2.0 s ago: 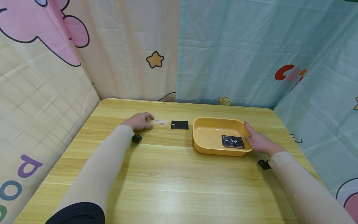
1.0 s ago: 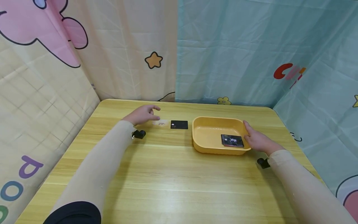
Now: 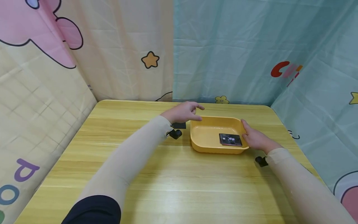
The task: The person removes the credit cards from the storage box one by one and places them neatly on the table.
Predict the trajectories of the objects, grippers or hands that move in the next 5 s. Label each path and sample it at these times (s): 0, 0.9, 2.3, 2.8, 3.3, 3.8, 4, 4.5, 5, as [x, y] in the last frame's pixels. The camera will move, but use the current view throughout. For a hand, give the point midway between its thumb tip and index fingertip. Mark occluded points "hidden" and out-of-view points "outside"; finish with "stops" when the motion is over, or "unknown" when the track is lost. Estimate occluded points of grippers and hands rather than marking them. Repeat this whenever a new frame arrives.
left hand: [203, 115] [219, 122] [223, 137] [225, 140] [225, 140] [225, 140] [224, 140] [225, 139] [225, 136]

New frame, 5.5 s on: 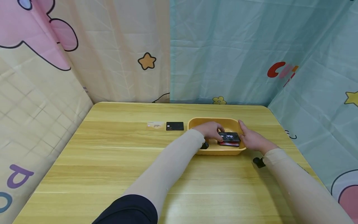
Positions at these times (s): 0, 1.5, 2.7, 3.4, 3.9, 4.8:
black VIP card: [229, 136] [228, 134] [218, 117] [179, 110] [152, 114] [133, 124]
left hand: [223, 137] [224, 133] [213, 116] [173, 109] [145, 114] [126, 123]

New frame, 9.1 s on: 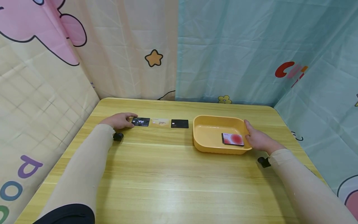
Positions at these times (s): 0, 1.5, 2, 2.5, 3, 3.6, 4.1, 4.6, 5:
left hand: [134, 121] [192, 109] [211, 116] [222, 120] [228, 121] [230, 132] [228, 139] stops

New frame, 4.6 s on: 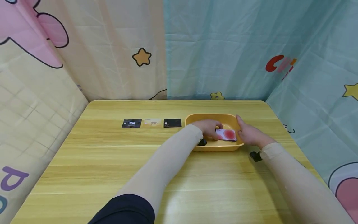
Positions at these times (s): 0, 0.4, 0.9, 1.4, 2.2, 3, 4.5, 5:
pink card with red circle: [226, 134] [226, 135] [226, 134] [226, 132] [226, 131] [226, 129] [175, 116] [169, 131]
left hand: [220, 135] [221, 136] [221, 134] [220, 132] [221, 131] [222, 127] [170, 116] [164, 130]

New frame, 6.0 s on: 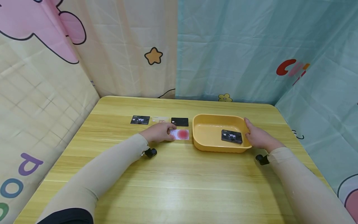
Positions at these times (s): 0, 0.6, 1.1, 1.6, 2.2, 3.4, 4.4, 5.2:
left hand: [174, 135] [174, 135] [174, 134] [174, 134] [174, 134] [174, 134] [175, 127] [205, 117]

